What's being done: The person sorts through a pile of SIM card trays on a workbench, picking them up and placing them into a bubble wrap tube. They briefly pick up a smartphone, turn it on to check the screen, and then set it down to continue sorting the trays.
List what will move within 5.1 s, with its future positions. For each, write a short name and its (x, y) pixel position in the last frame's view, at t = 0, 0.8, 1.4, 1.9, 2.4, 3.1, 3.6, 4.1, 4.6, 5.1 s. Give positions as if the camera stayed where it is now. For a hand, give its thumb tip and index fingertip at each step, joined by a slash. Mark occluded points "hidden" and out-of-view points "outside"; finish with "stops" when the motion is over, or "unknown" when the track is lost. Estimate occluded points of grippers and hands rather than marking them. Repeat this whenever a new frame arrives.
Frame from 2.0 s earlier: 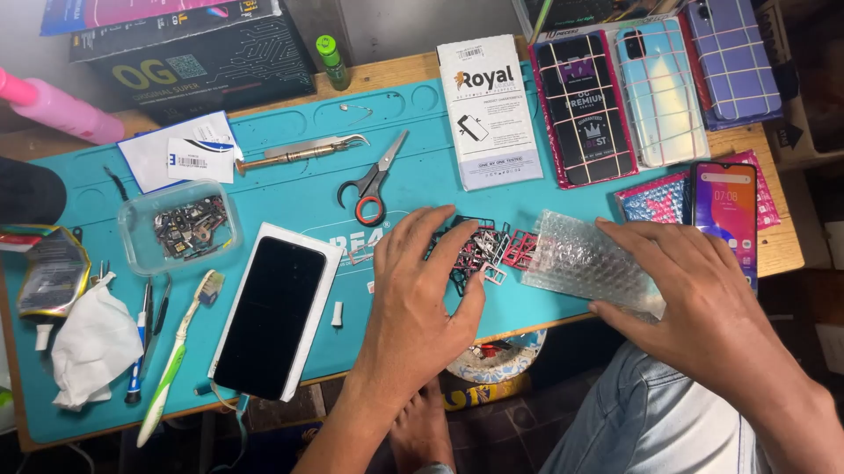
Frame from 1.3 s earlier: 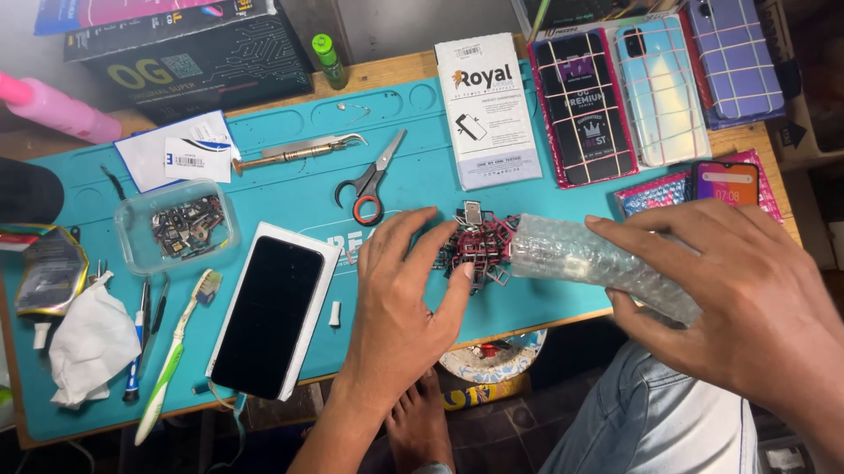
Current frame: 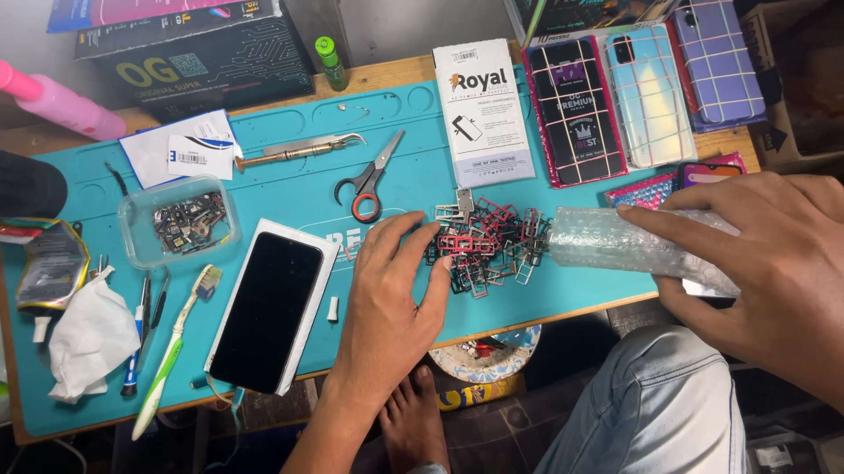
clear bubble wrap pouch: (640, 246) (658, 245) (657, 244) (666, 283) (646, 317) (620, 362) (639, 387) (639, 384) (645, 382) (594, 357)
left hand: (443, 260)/(437, 223) (447, 258)/(438, 225) (446, 258)/(437, 225) (460, 263)/(460, 224) (522, 281)/(536, 236) (523, 257)/(527, 251) (545, 260)/(543, 257) (538, 260)/(540, 257) (533, 258)/(532, 257) (560, 228)/(576, 229)
right hand: (661, 264)/(625, 210) (675, 270)/(647, 208) (673, 271)/(649, 208) (697, 293)/(644, 258) (606, 346)/(626, 294) (576, 378)/(608, 324) (605, 402)/(623, 343) (598, 398)/(632, 341) (609, 398)/(633, 339) (588, 375)/(584, 294)

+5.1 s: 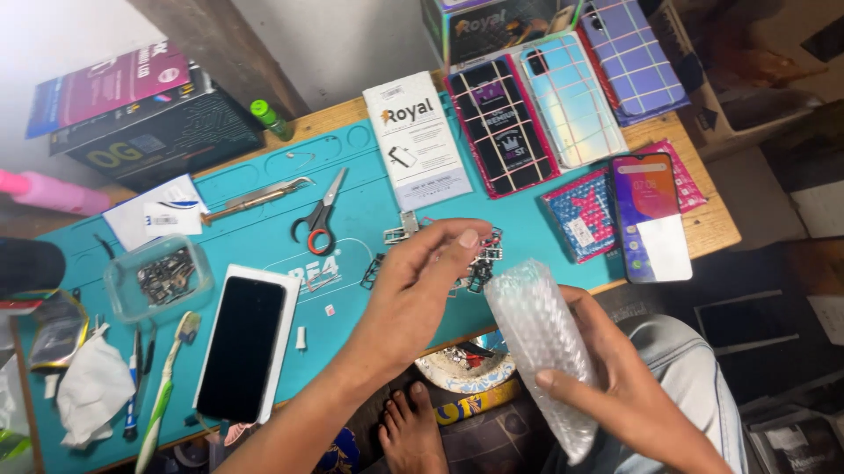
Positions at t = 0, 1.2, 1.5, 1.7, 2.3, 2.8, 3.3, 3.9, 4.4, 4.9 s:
clear bubble wrap pouch: (543, 353) (594, 223) (594, 211) (596, 210) (597, 209) (598, 206) (595, 205) (581, 200) (510, 149) (512, 155)
black SIM card tray: hidden (400, 269) (390, 266) (370, 280) (359, 282) (314, 310) (316, 305) (326, 304) (345, 310) (425, 336)
left hand: (471, 237)/(496, 235) (408, 275)/(420, 249) (384, 267)/(397, 264) (388, 280)/(393, 275) (369, 301)/(377, 290) (315, 308)/(321, 289) (307, 311)/(312, 305) (319, 318)/(321, 298) (347, 316)/(346, 302) (417, 343)/(418, 327)
right hand: (535, 370)/(533, 293) (584, 235)/(578, 193) (582, 227)/(583, 194) (581, 228)/(588, 192) (579, 229)/(596, 185) (581, 226)/(602, 176) (581, 226)/(603, 173) (560, 220)/(585, 176) (494, 152)/(530, 83) (436, 320)/(423, 328)

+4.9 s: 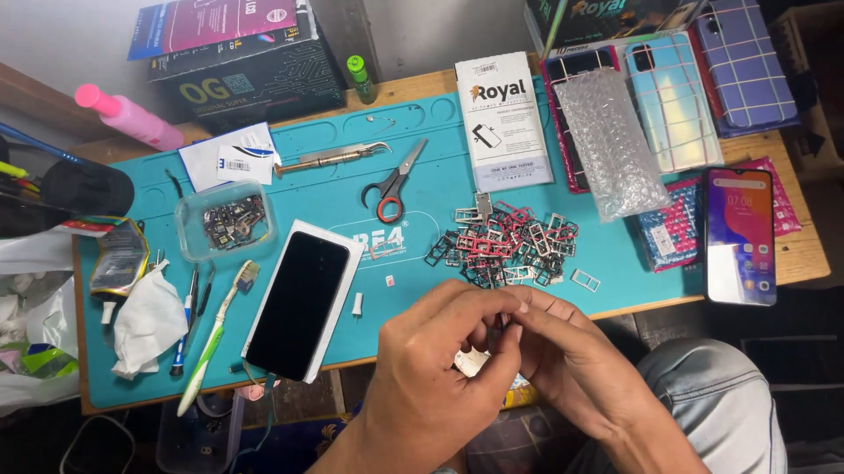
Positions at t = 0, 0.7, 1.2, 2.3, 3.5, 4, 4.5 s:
black SIM card tray: (506, 317) (539, 338) (543, 337) (522, 313) (445, 319) (464, 312) (464, 313)
small white and red SIM card: (389, 280) (389, 280) (389, 280) (389, 280) (389, 280) (393, 282) (430, 301)
left hand: (509, 321)/(520, 304) (557, 346)/(554, 318) (557, 343)/(551, 323) (515, 330)/(509, 325) (433, 331)/(437, 342) (393, 287)/(390, 274) (428, 300)/(432, 298)
right hand: (510, 305)/(493, 312) (538, 317)/(517, 293) (532, 317)/(508, 322) (542, 309)/(545, 295) (453, 329)/(444, 310) (460, 327)/(453, 298) (463, 330)/(461, 300)

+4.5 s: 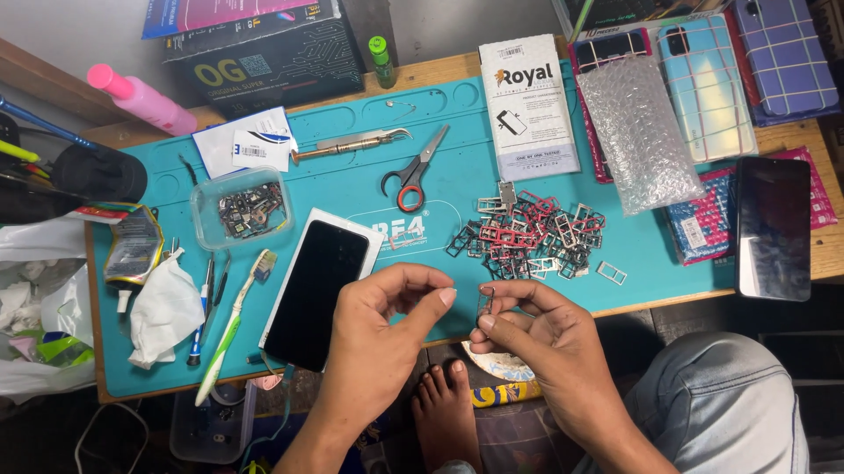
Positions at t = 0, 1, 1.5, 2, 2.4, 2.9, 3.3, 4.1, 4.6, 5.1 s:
black SIM card tray: (485, 304) (490, 302) (520, 284) (516, 287) (542, 287) (538, 277) (532, 277) (544, 278) hidden hidden
small white and red SIM card: (452, 292) (487, 307) (514, 285) (515, 289) (539, 289) (537, 276) (530, 278) hidden hidden hidden
smartphone with red and purple wallpaper: (773, 229) (773, 229) (773, 229) (770, 224) (756, 265) (590, 303) (584, 304) (582, 312) (560, 343) (559, 348)
left hand: (450, 291)/(454, 289) (480, 311)/(481, 297) (504, 290)/(505, 289) (503, 292)/(502, 293) (526, 293)/(527, 295) (525, 281)/(527, 282) (516, 282)/(523, 283) (529, 290)/(549, 253) (556, 310)/(563, 250) (553, 316)/(569, 267)
right hand: (485, 322)/(482, 291) (494, 311)/(492, 299) (608, 282)/(624, 250) (729, 241)/(818, 201) (748, 285)/(755, 230) (564, 338)/(590, 233) (558, 344)/(592, 234) (558, 354)/(590, 237) (562, 390)/(547, 256) (570, 406)/(530, 272)

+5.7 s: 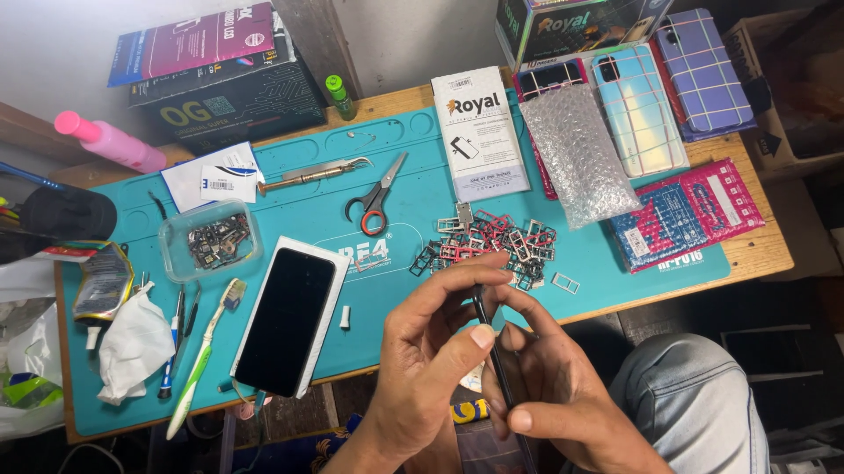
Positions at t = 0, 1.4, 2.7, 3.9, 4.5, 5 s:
smartphone with red and purple wallpaper: (498, 361) (463, 326) (463, 351) (431, 378) (431, 377) (475, 331)
left hand: (488, 328)/(505, 280) (408, 306)/(433, 324) (398, 312)/(428, 261) (369, 330)/(415, 273) (369, 327)/(417, 270) (403, 313)/(437, 300)
right hand: (512, 416)/(485, 286) (502, 352)/(483, 285) (506, 313)/(431, 337) (469, 330)/(397, 354) (470, 333)/(397, 350) (522, 307)/(451, 313)

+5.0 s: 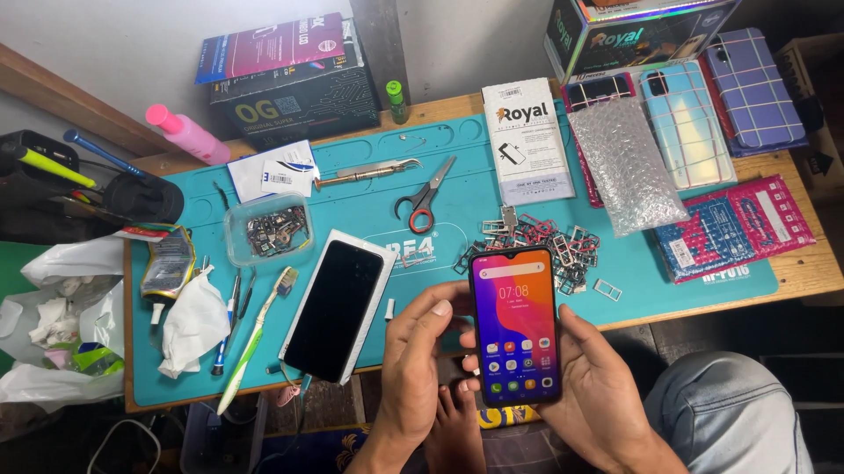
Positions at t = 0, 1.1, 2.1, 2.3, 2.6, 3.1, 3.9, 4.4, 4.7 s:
smartphone with red and purple wallpaper: (516, 328) (488, 318) (487, 320) (486, 319) (487, 320) (488, 320) (479, 337) (460, 341) (451, 341)
left hand: (449, 305)/(480, 296) (454, 321)/(463, 314) (454, 323)/(464, 314) (454, 323)/(464, 314) (453, 322)/(465, 317) (454, 324)/(465, 318) (508, 440)/(464, 286) (481, 414)/(459, 295) (471, 416)/(453, 306)
right hand: (563, 307)/(490, 311) (527, 299)/(476, 306) (526, 300)/(475, 306) (525, 300)/(475, 304) (526, 301)/(478, 306) (526, 300)/(477, 306) (519, 314)/(479, 313) (529, 333)/(491, 366) (555, 331)/(512, 358)

